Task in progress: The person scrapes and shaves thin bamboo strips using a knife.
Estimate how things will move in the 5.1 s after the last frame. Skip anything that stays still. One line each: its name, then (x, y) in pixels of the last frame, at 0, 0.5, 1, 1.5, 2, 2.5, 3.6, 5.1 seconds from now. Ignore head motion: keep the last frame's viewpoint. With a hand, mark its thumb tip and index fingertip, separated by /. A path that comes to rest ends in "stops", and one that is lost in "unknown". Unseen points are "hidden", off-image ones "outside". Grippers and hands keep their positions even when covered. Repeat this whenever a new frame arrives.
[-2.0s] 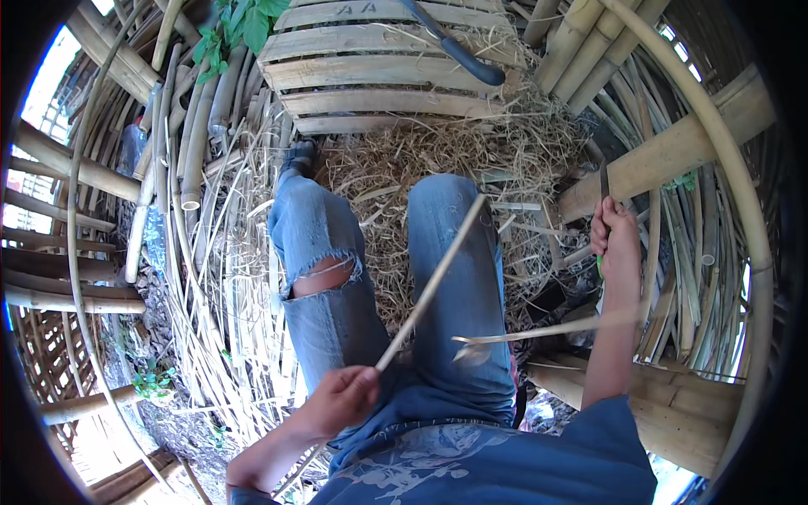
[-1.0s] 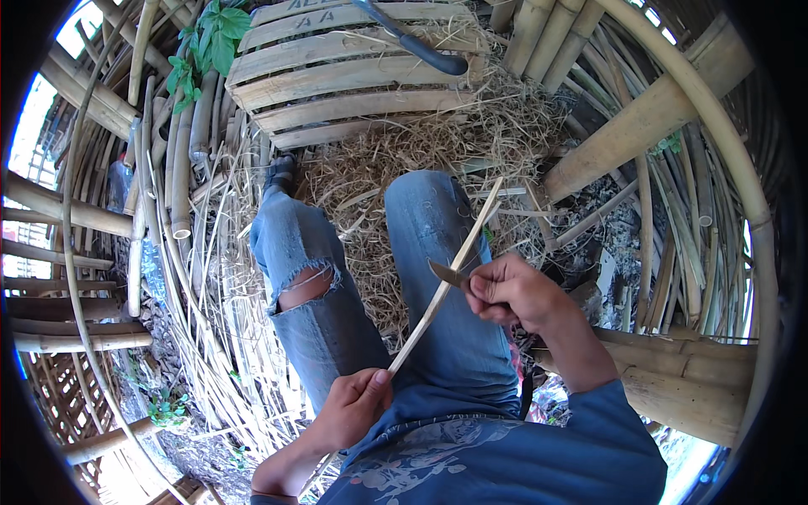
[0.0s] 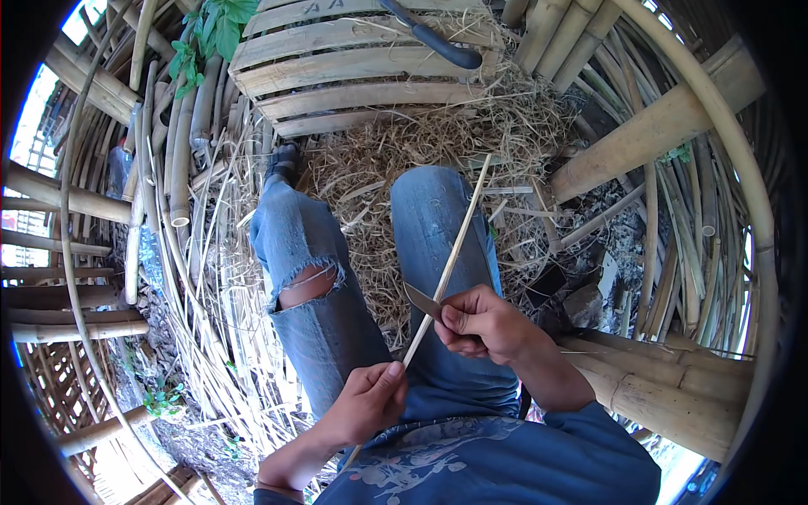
thin bamboo strip: (428, 318) (434, 325) (432, 333) (415, 310) (423, 320) (413, 310) (407, 319) (408, 329)
small knife with green handle: (444, 316) (489, 266) (502, 240) (452, 306) (483, 252) (451, 308) (441, 308) (458, 297)
left hand: (396, 362)/(399, 398) (395, 370)/(395, 405) (392, 377)/(394, 411) (392, 368)/(402, 380) (390, 384)/(395, 394) (383, 372)/(387, 366) (371, 380)/(372, 373) (376, 380)/(381, 383)
right hand: (440, 309)/(446, 338) (488, 268)/(493, 293) (501, 244)/(504, 263) (451, 305)/(459, 331) (481, 253)/(486, 277) (449, 310)/(457, 338) (438, 305)/(450, 334) (459, 294)/(462, 314)

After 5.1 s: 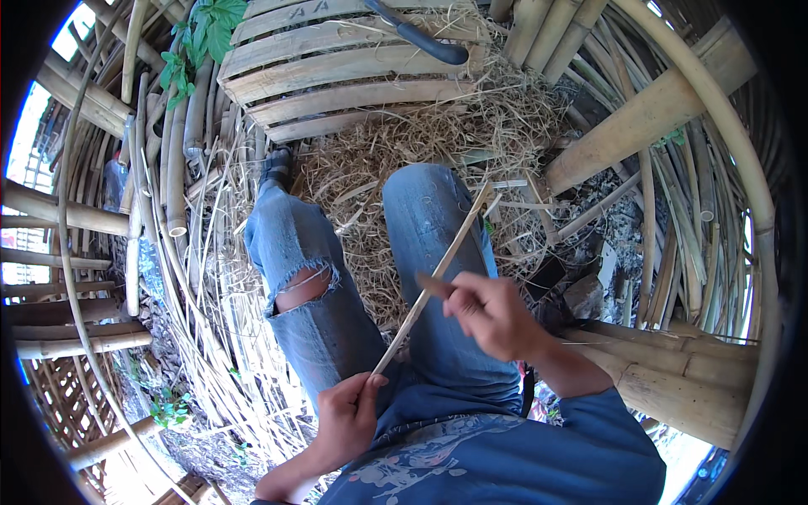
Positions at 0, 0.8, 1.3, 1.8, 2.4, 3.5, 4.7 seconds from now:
thin bamboo strip: (405, 328) (408, 325) (402, 321) (403, 320) (405, 321) (399, 317) (388, 312)
small knife with green handle: (453, 294) (469, 263) (453, 279) (454, 267) (462, 251) (453, 263) (468, 229)
left hand: (376, 381)/(381, 383) (378, 387)/(379, 390) (374, 386)/(375, 389) (375, 385)/(376, 388) (376, 386)/(376, 390) (368, 378)/(376, 393) (358, 373)/(359, 366)
right hand: (454, 291)/(458, 311) (456, 270)/(471, 281) (444, 289)/(460, 300) (443, 282)/(456, 297) (458, 245)/(469, 267) (448, 254)/(466, 263) (453, 237)/(469, 254)

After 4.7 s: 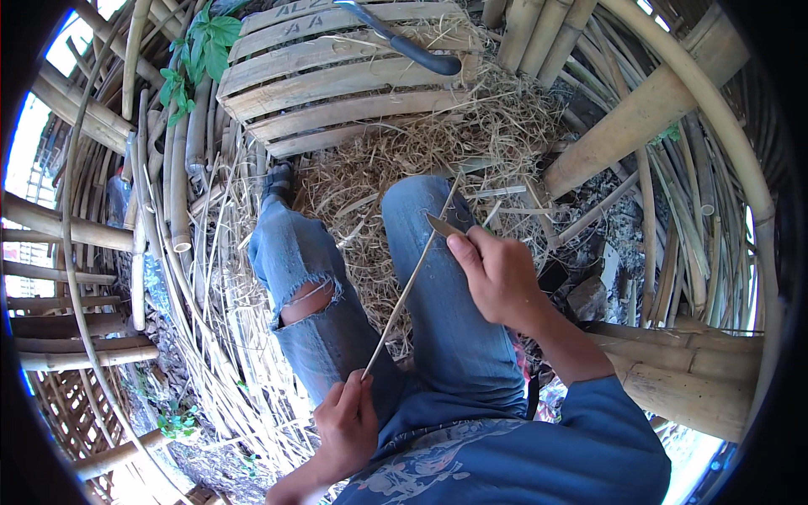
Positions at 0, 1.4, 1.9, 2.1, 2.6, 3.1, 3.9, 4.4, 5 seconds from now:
thin bamboo strip: (391, 323) (395, 327) (398, 318) (404, 310) (414, 332) (408, 346) (418, 345) (408, 345) (417, 343)
small knife with green handle: (466, 239) (463, 240) (502, 212) (450, 298) (438, 324) (484, 254) (451, 321) (489, 262) (473, 280)
left hand: (363, 383)/(364, 376) (371, 387)/(370, 382) (367, 380)/(368, 368) (372, 376)/(373, 365) (383, 379)/(391, 379) (376, 390)/(386, 395) (384, 392)/(399, 401) (372, 395)/(388, 404) (380, 388)/(404, 408)
right hand: (451, 248)/(468, 264) (461, 229)/(478, 244) (509, 214)/(498, 236) (452, 296)/(443, 314) (434, 320)/(441, 344) (483, 262)/(487, 287) (447, 313)/(459, 342) (488, 262)/(493, 286) (461, 264)/(453, 274)

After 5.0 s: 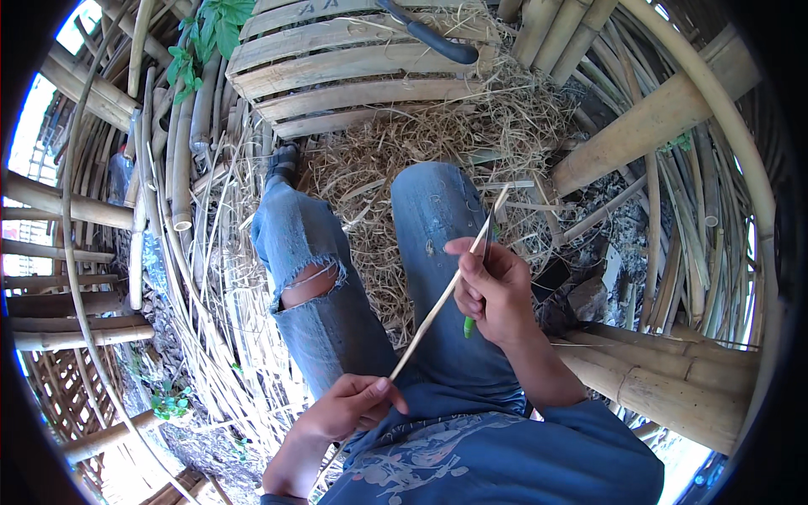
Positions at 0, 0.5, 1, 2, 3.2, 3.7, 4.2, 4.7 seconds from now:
thin bamboo strip: (420, 332) (421, 309) (436, 294) (416, 317) (402, 328) (401, 329) (401, 334) (401, 324)
small knife with green handle: (481, 270) (491, 261) (447, 309) (465, 279) (440, 293) (440, 294) (507, 196) (452, 295)
left hand: (380, 377)/(403, 399) (411, 325)/(434, 323) (422, 328)/(427, 322) (411, 344)/(407, 325) (391, 362)/(390, 333) (389, 365)/(388, 335) (389, 368)/(388, 344) (392, 342)/(404, 358)
right hand: (470, 253)/(461, 263) (487, 257)/(468, 264) (431, 318)/(456, 312) (445, 288)/(472, 290) (429, 296)/(456, 300) (435, 285)/(461, 289) (492, 201)/(510, 220) (438, 301)/(451, 296)

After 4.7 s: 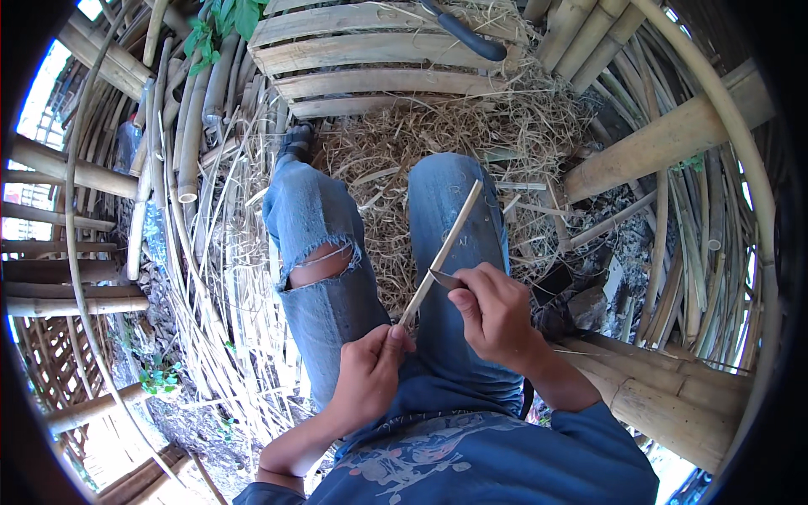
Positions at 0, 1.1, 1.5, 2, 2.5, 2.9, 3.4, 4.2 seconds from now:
thin bamboo strip: (409, 313) (441, 287) (433, 316) (428, 312) (419, 314) (424, 322) (429, 340) (413, 324)
small knife with green handle: (465, 287) (460, 295) (475, 279) (462, 297) (477, 275) (487, 266) (515, 234) (455, 294)
left hand: (399, 330)/(409, 348) (418, 314)/(424, 363) (420, 327)/(423, 371) (417, 321)/(418, 358) (408, 324)/(408, 365) (410, 331)/(412, 374) (416, 351)/(416, 392) (406, 340)/(410, 359)
right hand: (450, 291)/(463, 288) (442, 300)/(479, 282) (464, 275)/(486, 275) (439, 304)/(482, 297) (452, 290)/(494, 277) (464, 284)/(502, 263) (512, 223)/(529, 225) (434, 300)/(463, 297)

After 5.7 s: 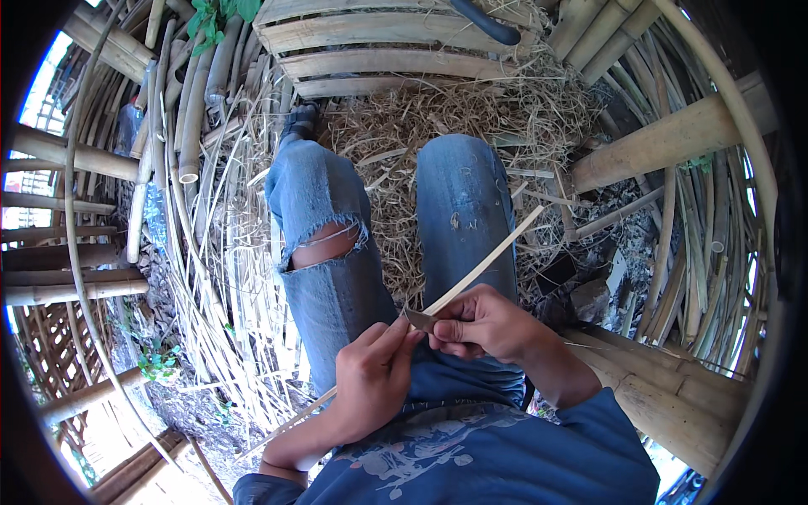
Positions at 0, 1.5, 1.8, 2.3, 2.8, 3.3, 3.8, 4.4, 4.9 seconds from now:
thin bamboo strip: (431, 311) (421, 315) (408, 323) (399, 329) (395, 329) (388, 325) (395, 329) (392, 329) (379, 338)
small knife with green handle: (437, 326) (430, 331) (453, 307) (434, 319) (458, 293) (450, 310) (446, 304) (424, 326) (492, 244)
left hand: (413, 336)/(412, 328) (403, 342)/(403, 337) (399, 340)/(399, 335) (388, 344)/(388, 338) (389, 345)/(388, 341) (377, 346)/(376, 335) (379, 350)/(380, 341) (382, 347)/(381, 338) (372, 353)/(370, 346)
right hand: (434, 329)/(428, 338) (425, 326)/(424, 342) (452, 303)/(448, 313) (438, 315)/(439, 329) (455, 291)/(455, 307) (455, 307)/(452, 319) (446, 299)/(443, 314) (419, 324)/(420, 342) (489, 246)/(482, 264)

